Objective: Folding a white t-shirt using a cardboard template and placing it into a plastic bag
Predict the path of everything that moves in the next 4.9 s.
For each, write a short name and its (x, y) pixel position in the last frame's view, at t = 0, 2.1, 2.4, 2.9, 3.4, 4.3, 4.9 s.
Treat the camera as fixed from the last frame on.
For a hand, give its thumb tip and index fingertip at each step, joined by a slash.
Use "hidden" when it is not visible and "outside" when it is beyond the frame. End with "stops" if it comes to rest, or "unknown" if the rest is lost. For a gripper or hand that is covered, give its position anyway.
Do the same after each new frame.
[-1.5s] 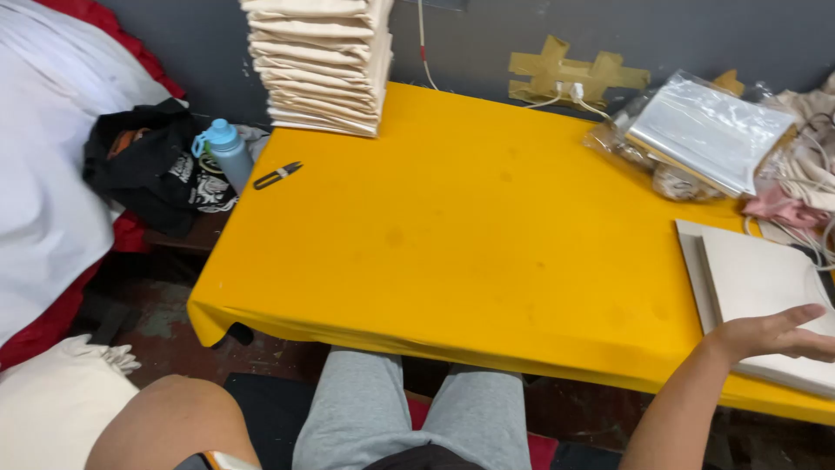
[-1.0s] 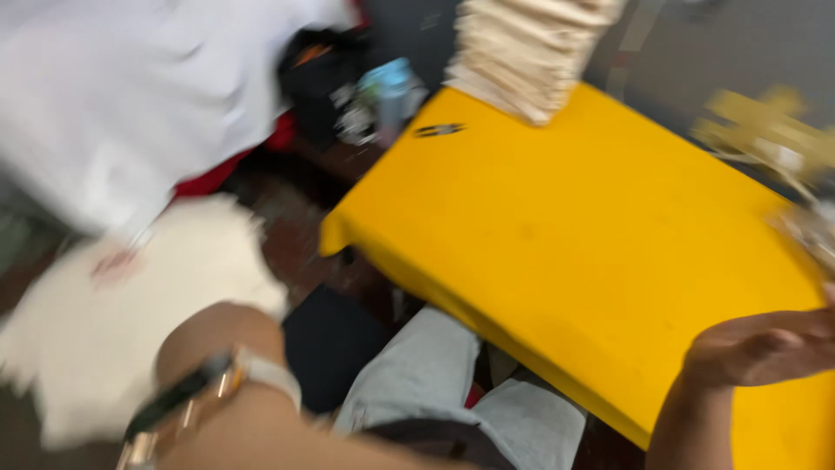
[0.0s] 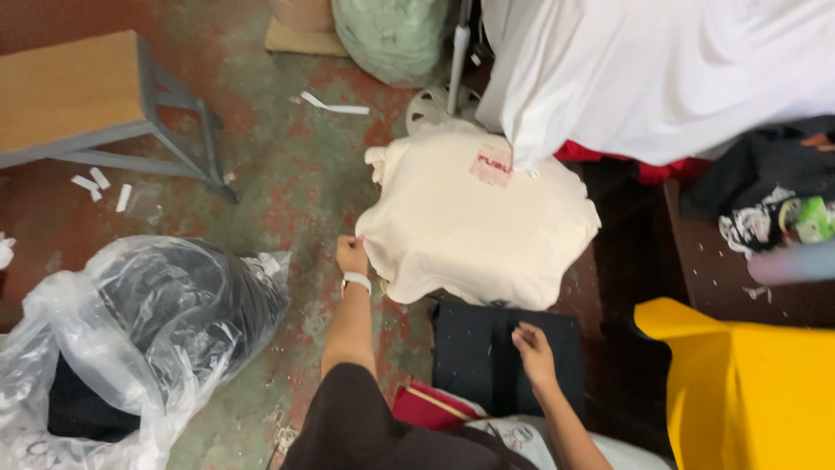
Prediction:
cream white t-shirt: (480, 219) (687, 395) outside outside outside outside outside
left hand: (360, 234)/(356, 240) outside outside outside outside outside outside
right hand: (515, 334)/(519, 323) outside outside outside outside outside outside

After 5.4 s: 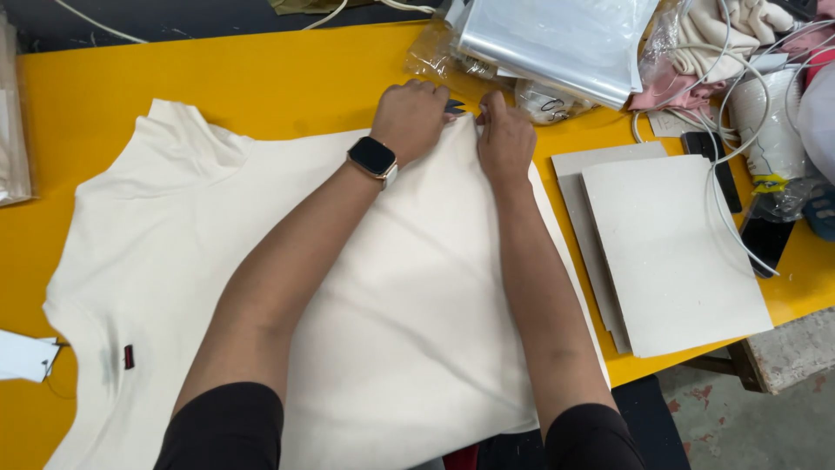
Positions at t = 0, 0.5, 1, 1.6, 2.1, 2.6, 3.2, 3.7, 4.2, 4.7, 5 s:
cream white t-shirt: (346, 300) (330, 295) (337, 293) (379, 283) (351, 265) (371, 256) (346, 332) (337, 328) (306, 331) (331, 345) (331, 345)
black thread snips: (451, 106) (426, 107) outside outside stops
left hand: (453, 114)/(438, 103) (428, 116)/(410, 110) outside (183, 84)/(164, 72) (9, 401)/(11, 411) outside outside outside outside outside (91, 444)/(98, 418)
right hand: (489, 115)/(488, 108) (523, 119)/(511, 102) (520, 106)/(526, 109) (528, 99)/(532, 103) (492, 203)/(506, 175) (612, 358)/(632, 370) (307, 463)/(284, 458) outside outside outside (312, 417)/(289, 386)

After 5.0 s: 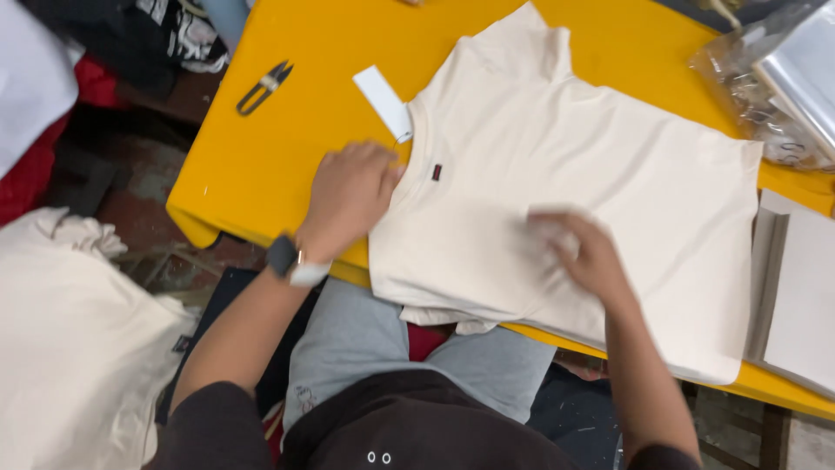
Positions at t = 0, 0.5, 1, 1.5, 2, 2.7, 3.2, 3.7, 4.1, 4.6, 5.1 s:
cream white t-shirt: (568, 209) (534, 183) (538, 169) (577, 205) (577, 205) (577, 205) (577, 205) (577, 205) (577, 205) (577, 205) (569, 219)
grey cardboard template sheet: (802, 294) (802, 294) (802, 294) (802, 294) (818, 308) (507, 227) (459, 178) (446, 166) stops
left hand: (399, 172)/(396, 162) (429, 68)/(423, 67) (456, 98)/(445, 53) (451, 89)/(437, 44) (471, 172)/(496, 130) (481, 260)/(460, 220) (389, 206)/(378, 182) (342, 172)/(343, 184) (365, 178)/(360, 183) (369, 324)/(369, 299) (432, 312)/(420, 283)
right hand: (541, 241)/(538, 212) (527, 4)/outside (545, 36)/(561, 26) (649, 67)/(683, 50) (742, 328)/(768, 334) (568, 228)/(609, 172) (496, 137)/(497, 112) (438, 244)/(424, 184) (436, 241)/(420, 191) (437, 239)/(421, 191) (437, 234)/(419, 188)

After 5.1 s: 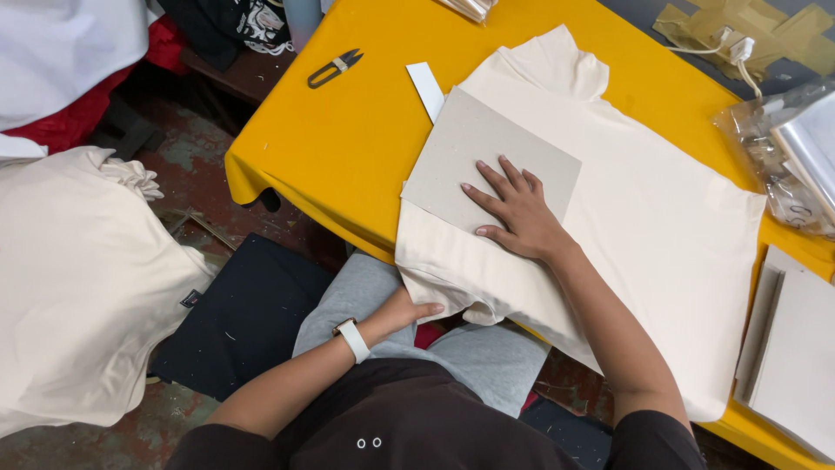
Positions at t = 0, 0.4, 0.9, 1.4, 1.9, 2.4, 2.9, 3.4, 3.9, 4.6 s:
cream white t-shirt: (600, 235) (601, 230) (601, 226) (624, 207) (601, 204) (607, 206) (589, 196) (591, 189) (594, 186) (591, 209)
left hand: (451, 309)/(441, 282) (433, 329)/(434, 301) (433, 329)/(435, 300) (516, 146)/(506, 154) (497, 136)/(475, 130) (504, 132)/(477, 127) (495, 134)/(467, 130) (500, 132)/(472, 129) (496, 129)/(469, 125) (502, 141)/(482, 147)
right hand: (473, 231)/(462, 187) (479, 225)/(465, 184) (478, 226)/(464, 185) (485, 228)/(467, 185) (560, 272)/(563, 228) (663, 393)/(659, 381) (763, 287)/(765, 286) (752, 288)/(775, 293) (741, 359)/(734, 348) (560, 170)/(535, 163)

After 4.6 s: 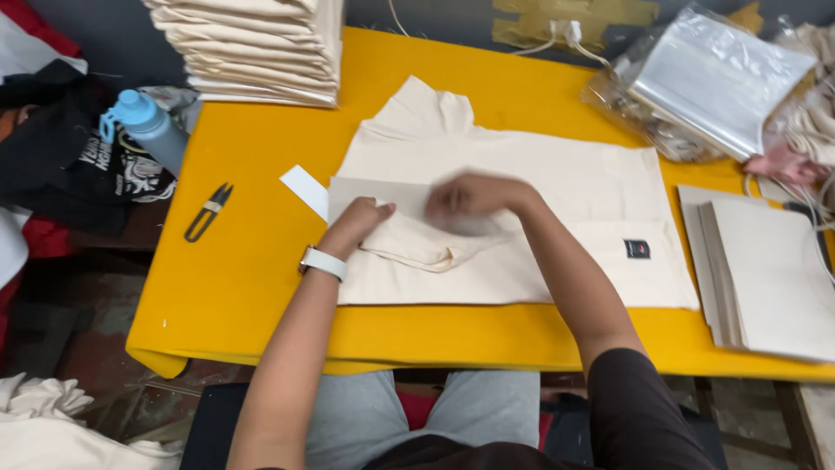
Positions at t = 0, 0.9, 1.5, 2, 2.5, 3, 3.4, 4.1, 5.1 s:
cream white t-shirt: (502, 228) (507, 249) (502, 256) (510, 262) (496, 249) (500, 244) (491, 243) (489, 249) (515, 247)
left hand: (394, 204)/(382, 213) (391, 206)/(381, 206) (289, 176)/(293, 183) (329, 258)/(328, 248) (411, 227)/(389, 189) (412, 224)/(388, 189) (409, 225)/(396, 195) (403, 205)/(404, 214) (405, 232)/(401, 214)
right hand: (453, 214)/(429, 215) (401, 322)/(415, 314) (405, 324)/(416, 313) (405, 326)/(417, 313) (560, 216)/(549, 206) (690, 251)/(692, 253) (642, 245)/(648, 221) (478, 216)/(487, 186) (454, 276)/(444, 262)

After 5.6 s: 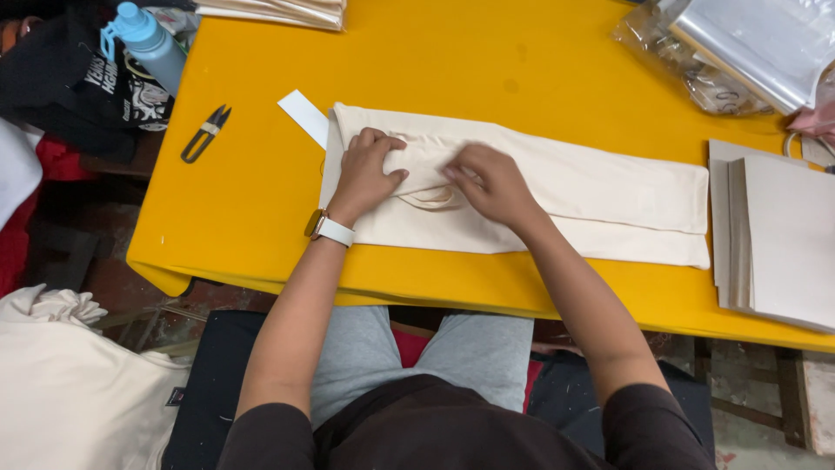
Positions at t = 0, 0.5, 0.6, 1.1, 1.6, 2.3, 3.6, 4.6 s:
cream white t-shirt: (528, 189) (514, 190) (513, 190) (510, 199) (515, 200) (515, 200) (515, 200) (484, 192)
left hand: (402, 173)/(402, 148) (361, 88)/(362, 88) (345, 95)/(344, 102) (335, 232)/(301, 198) (370, 152)/(378, 134) (374, 163)/(367, 141) (379, 151)/(373, 128) (392, 162)/(371, 129)
right hand: (449, 173)/(448, 173) (401, 181)/(378, 162) (400, 181)/(379, 164) (406, 182)/(382, 161) (403, 184)/(380, 163) (375, 147)/(354, 135) (375, 165)/(345, 151) (701, 194)/(724, 179)

